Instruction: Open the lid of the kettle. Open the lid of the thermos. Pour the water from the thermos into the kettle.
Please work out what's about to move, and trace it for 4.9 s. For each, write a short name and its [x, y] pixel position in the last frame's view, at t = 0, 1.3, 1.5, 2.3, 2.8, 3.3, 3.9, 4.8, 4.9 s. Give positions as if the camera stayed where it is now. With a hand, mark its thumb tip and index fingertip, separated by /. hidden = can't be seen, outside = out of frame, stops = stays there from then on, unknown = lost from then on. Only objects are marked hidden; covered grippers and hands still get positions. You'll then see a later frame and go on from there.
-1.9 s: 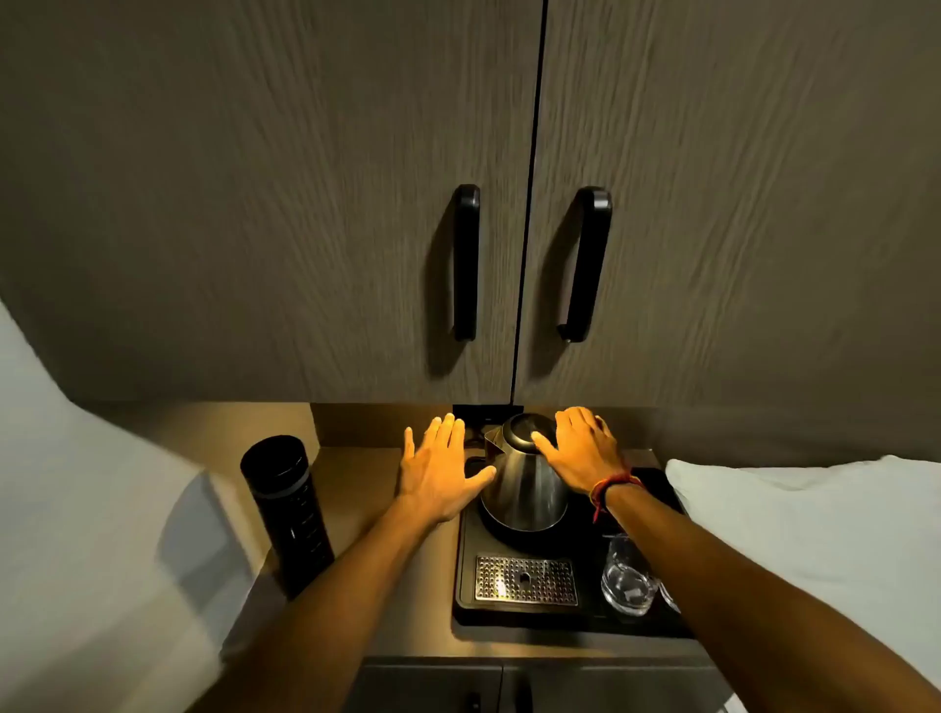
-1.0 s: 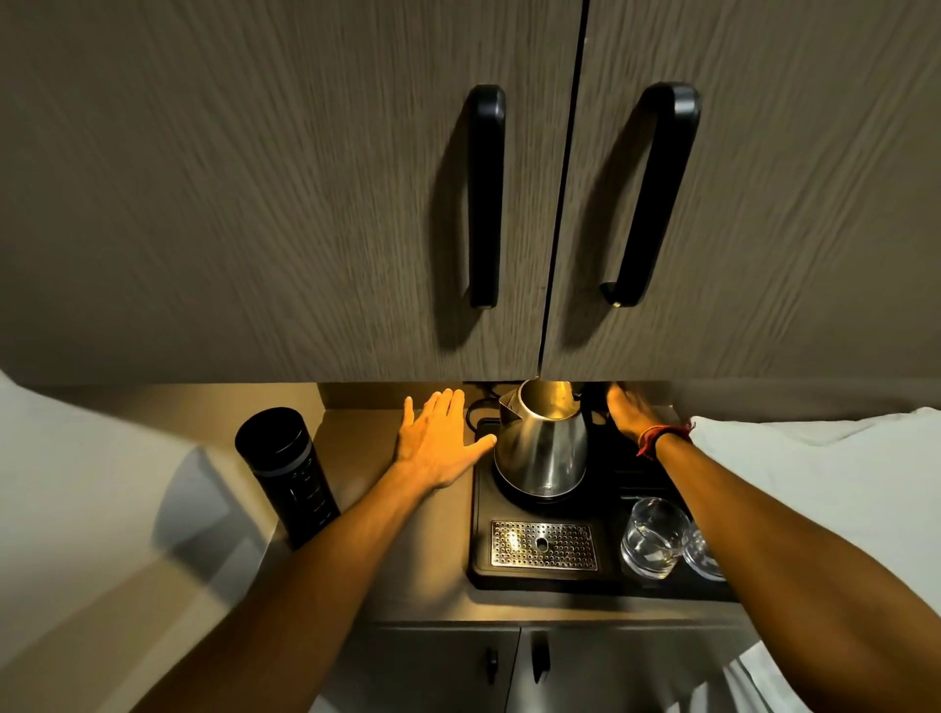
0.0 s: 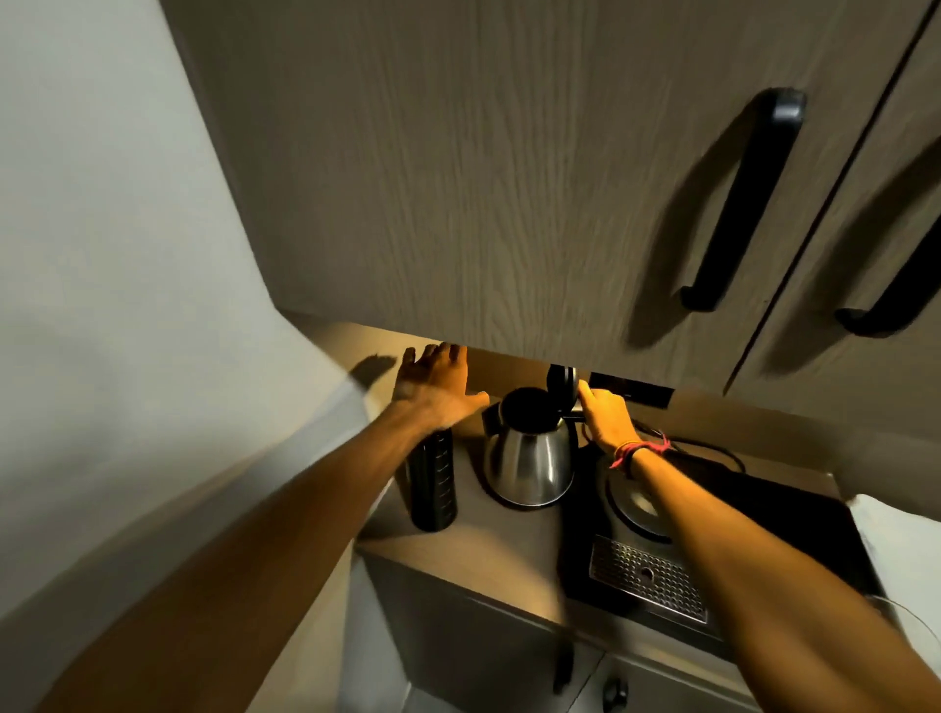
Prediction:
steel electric kettle: [529, 451] [505, 461] stops
round black thermos lid: hidden [496, 506] [484, 548] [476, 546] stops
left hand: [483, 398]/[457, 352] [508, 535]/[500, 484] [487, 579]/[489, 521] [459, 462]/[420, 427] [472, 467]/[437, 432] [474, 463]/[442, 421] [463, 464]/[441, 419] [479, 460]/[452, 414] [484, 456]/[456, 415]
right hand: [569, 387]/[572, 406] [560, 422]/[561, 389] [563, 433]/[555, 390] [561, 434]/[554, 395] [561, 438]/[548, 393] [555, 417]/[560, 390] [554, 417]/[560, 390] [554, 421]/[557, 391] [555, 425]/[554, 391]

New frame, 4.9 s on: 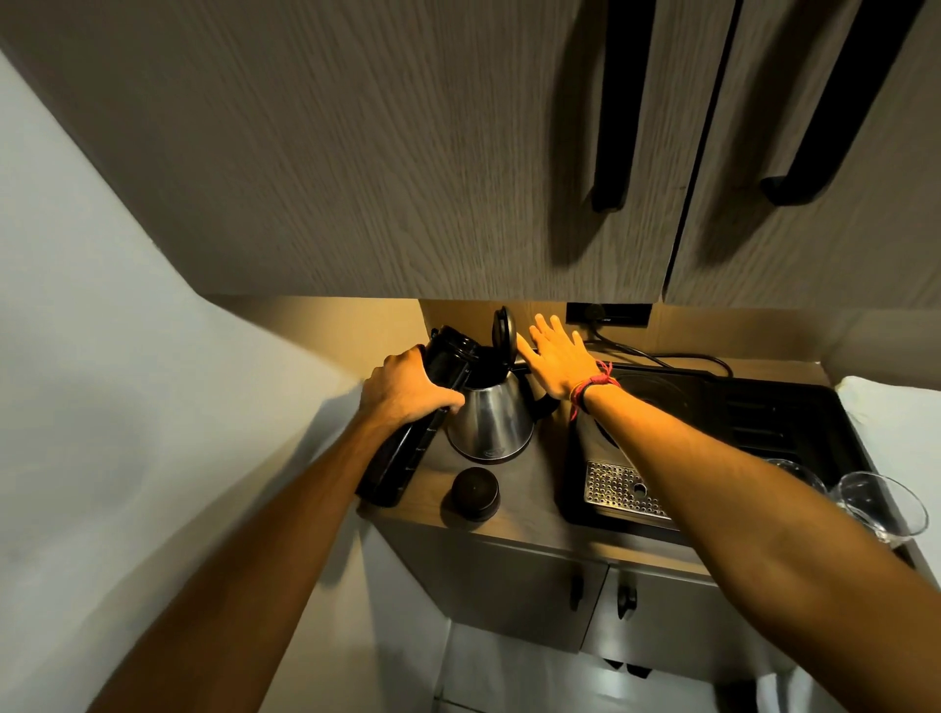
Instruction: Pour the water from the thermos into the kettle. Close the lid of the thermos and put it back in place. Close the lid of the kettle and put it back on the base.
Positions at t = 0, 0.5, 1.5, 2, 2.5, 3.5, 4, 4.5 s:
steel electric kettle: [490, 409] [490, 409] [484, 409] [479, 417] [479, 417] [491, 411] [532, 393] [645, 383]
tall black thermos: [418, 418] [416, 416] [410, 414] [410, 414] [410, 419] [403, 398] stops
round black thermos lid: [473, 491] [473, 491] [479, 488] [395, 338] [397, 355] [390, 357] stops
left hand: [460, 407]/[428, 372] [440, 415]/[403, 383] [495, 512]/[478, 457] [419, 357]/[379, 312] [392, 389]/[414, 337] [516, 411]/[467, 339] [566, 382]/[529, 326] [693, 367]/[658, 327]
right hand: [530, 364]/[526, 330] [525, 364]/[515, 332] [476, 364]/[498, 334] [455, 365]/[455, 332] [404, 413]/[409, 358] [515, 409]/[517, 354] [634, 392]/[628, 381] [731, 351]/[719, 340]

